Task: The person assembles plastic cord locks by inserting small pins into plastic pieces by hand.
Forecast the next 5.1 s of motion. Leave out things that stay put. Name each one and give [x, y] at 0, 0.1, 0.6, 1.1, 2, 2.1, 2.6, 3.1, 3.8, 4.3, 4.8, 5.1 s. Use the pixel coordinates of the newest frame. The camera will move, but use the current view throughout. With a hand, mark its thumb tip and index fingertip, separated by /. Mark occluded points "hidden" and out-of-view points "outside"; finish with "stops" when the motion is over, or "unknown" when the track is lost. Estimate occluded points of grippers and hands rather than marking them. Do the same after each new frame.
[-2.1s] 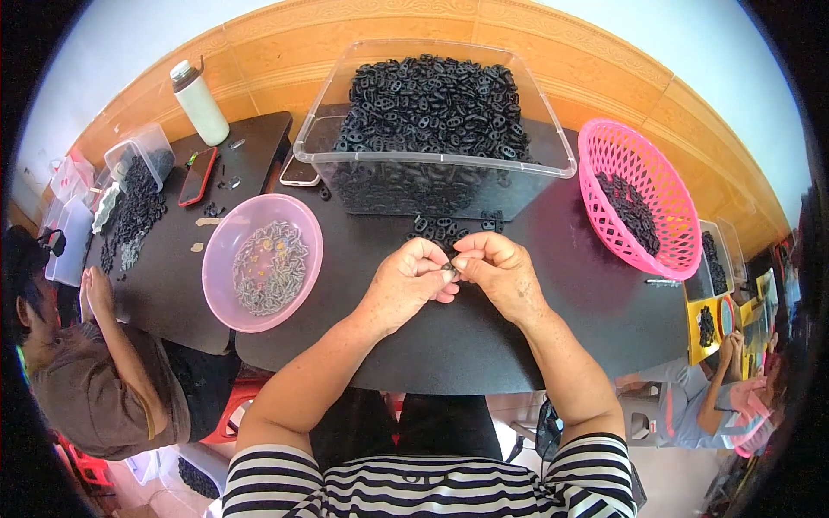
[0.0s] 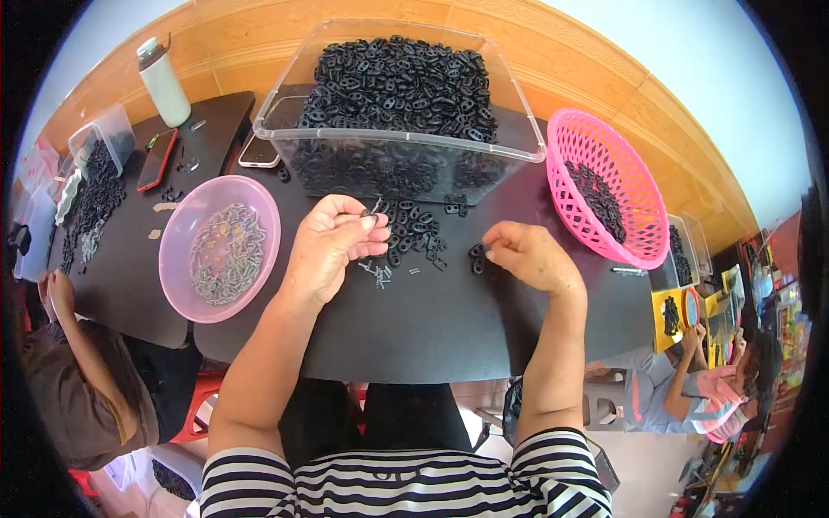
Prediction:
black plastic cord lock plunger: [369, 214] [373, 218] [389, 230] [403, 242] [410, 246] [408, 245] [410, 247] [411, 248] [415, 250] [414, 244] [417, 247] [415, 240]
black oval cord lock shell: [477, 250] [477, 252] [452, 210] [445, 232] [440, 241] [442, 240] [443, 231] [426, 241] [423, 247] [419, 243] [423, 247] [419, 239]
left hand: [370, 218]/[364, 210] [374, 222]/[368, 213] [390, 232]/[385, 225] [402, 244]/[397, 237] [407, 250]/[404, 242] [407, 250]/[404, 243] [407, 250]/[404, 242] [411, 252]/[406, 245] [413, 255]/[408, 247] [413, 253]/[411, 240] [409, 240]/[416, 243] [405, 238]/[412, 243]
right hand: [496, 252]/[493, 239] [490, 252]/[487, 238] [469, 223]/[461, 216] [452, 230]/[440, 215] [443, 246]/[436, 230] [445, 246]/[438, 229] [446, 233]/[442, 225] [439, 238]/[432, 232] [432, 247]/[425, 239] [429, 249]/[424, 233] [424, 259]/[420, 226] [424, 254]/[428, 229]

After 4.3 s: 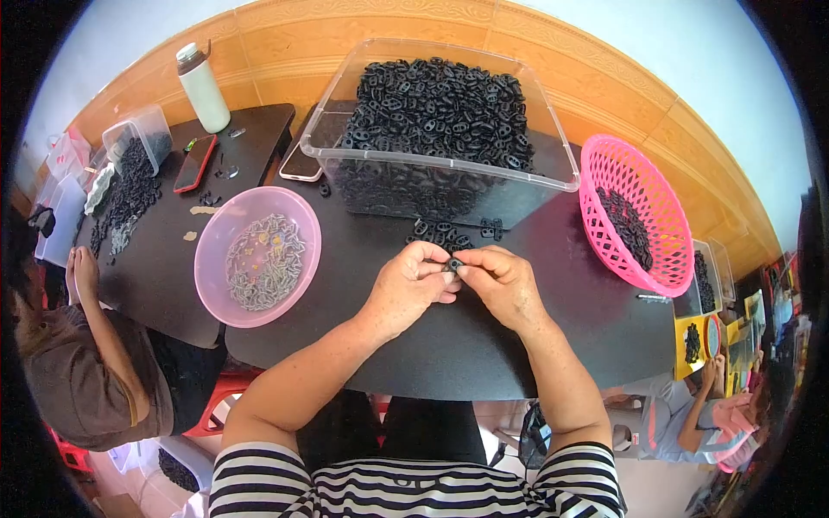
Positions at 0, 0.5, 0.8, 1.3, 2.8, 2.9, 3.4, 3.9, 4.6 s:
black plastic cord lock plunger: [449, 265] [453, 269] [451, 262] [452, 268] [651, 214] hidden hidden hidden hidden
black oval cord lock shell: [455, 264] [458, 269] [455, 260] [455, 268] [651, 214] hidden hidden hidden hidden
left hand: [448, 274]/[447, 261] [446, 262]/[452, 264] [442, 259]/[448, 264] [443, 266]/[448, 269] [413, 231]/[419, 234] [420, 235]/[425, 239] [426, 251]/[426, 253] [440, 272]/[441, 269] [435, 259]/[439, 258]
right hand: [464, 271]/[459, 255] [459, 280]/[456, 248] [458, 275]/[464, 251] [461, 279]/[456, 256] [654, 224]/[659, 208] [644, 225]/[649, 211] [501, 282]/[499, 274] [484, 285]/[485, 275] [454, 295]/[453, 285]

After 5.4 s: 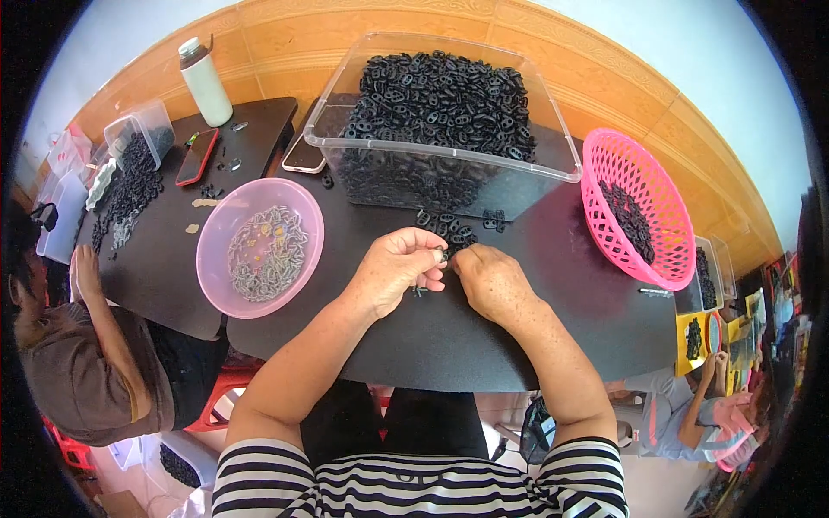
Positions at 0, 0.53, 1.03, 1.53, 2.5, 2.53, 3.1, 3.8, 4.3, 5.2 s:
black plastic cord lock plunger: [444, 255] [444, 258] [447, 261] [442, 255] [429, 241] [430, 242] [434, 247] [445, 272] [448, 273] [451, 266]
left hand: [439, 251]/[443, 247] [441, 252]/[445, 248] [444, 257]/[448, 253] [439, 251]/[443, 248] [423, 232]/[430, 229] [424, 233]/[431, 229] [429, 241]/[434, 236] [444, 269]/[449, 265] [446, 272]/[451, 268] [448, 265]/[448, 259]
right hand: [464, 272]/[465, 268] [474, 265]/[471, 258] [474, 261]/[466, 251] [470, 256]/[470, 245] [430, 292]/[433, 282] [428, 295]/[431, 284] [450, 267]/[455, 263] [464, 267]/[467, 264] [462, 269]/[466, 266] [460, 261]/[463, 262]

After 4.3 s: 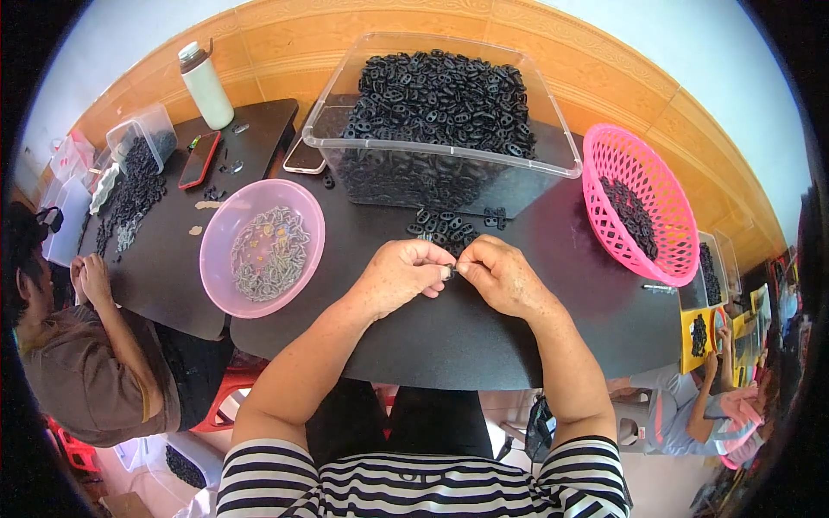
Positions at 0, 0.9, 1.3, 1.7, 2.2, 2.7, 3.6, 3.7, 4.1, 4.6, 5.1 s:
black oval cord lock shell: hidden hidden hidden [494, 281] [486, 260] [473, 254] [470, 249] [470, 248] [465, 251] stops
black plastic cord lock plunger: [449, 271] [452, 264] [454, 258] [433, 244] [437, 250] [449, 258] stops
left hand: [447, 270]/[452, 266] [450, 263]/[450, 257] [445, 255]/[446, 250] [429, 240]/[428, 235] [430, 242]/[429, 238] [441, 255]/[442, 250] stops
right hand: [464, 267]/[467, 264] [461, 259]/[464, 260] [466, 250]/[461, 252] [510, 246]/[510, 245] [491, 270]/[490, 259] [479, 256]/[480, 246] [481, 244]/[477, 240] [481, 243]/[477, 240] [478, 246]/[475, 241] [478, 247]/[475, 242] [473, 251]/[468, 245]

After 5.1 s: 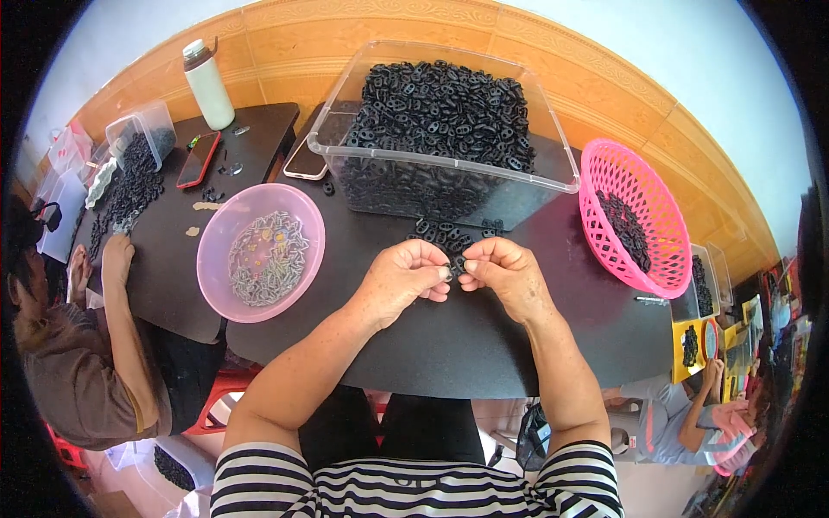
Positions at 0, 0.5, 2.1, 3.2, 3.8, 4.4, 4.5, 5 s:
left hand: [445, 269]/[445, 264] [445, 263]/[444, 259] [446, 260]/[452, 268] [449, 268]/[454, 279] [445, 261]/[452, 270] [413, 223]/[418, 229] [417, 234]/[421, 239] [415, 275]/[415, 261]
right hand: [471, 262]/[467, 255] [467, 265]/[460, 253] [449, 285]/[455, 257] [454, 294]/[458, 267] [456, 289]/[458, 264] [639, 220]/[644, 210] [564, 239]/[564, 232] [503, 262]/[499, 252]

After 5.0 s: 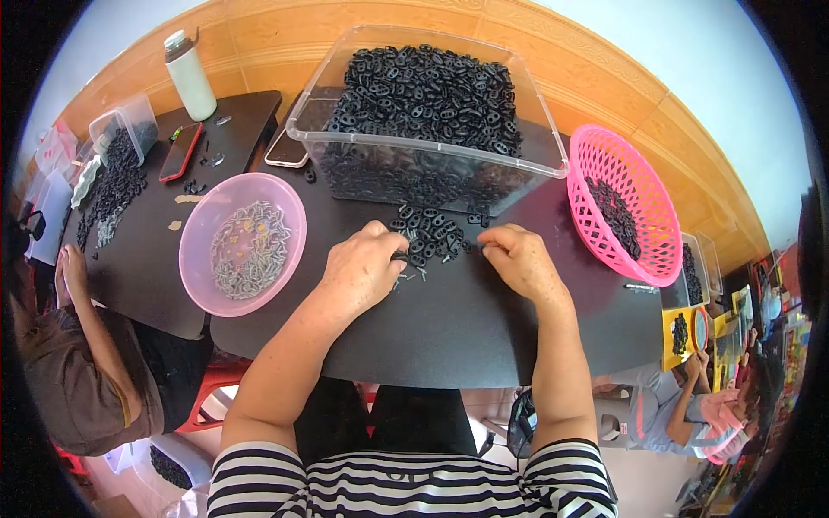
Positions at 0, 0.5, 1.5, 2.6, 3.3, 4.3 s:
black plastic cord lock plunger: hidden [421, 243] [395, 208] [434, 261] [433, 268] [395, 211]
left hand: [400, 263]/[400, 249] [413, 247]/[415, 234] [393, 210]/[398, 213] [427, 260]/[434, 252] [429, 270]/[436, 265] [389, 214]/[392, 205]
right hand: [490, 249]/[486, 238] [477, 242]/[474, 240] [424, 282]/[423, 270] [453, 264]/[455, 263] [451, 269]/[451, 266] [479, 247]/[474, 241]

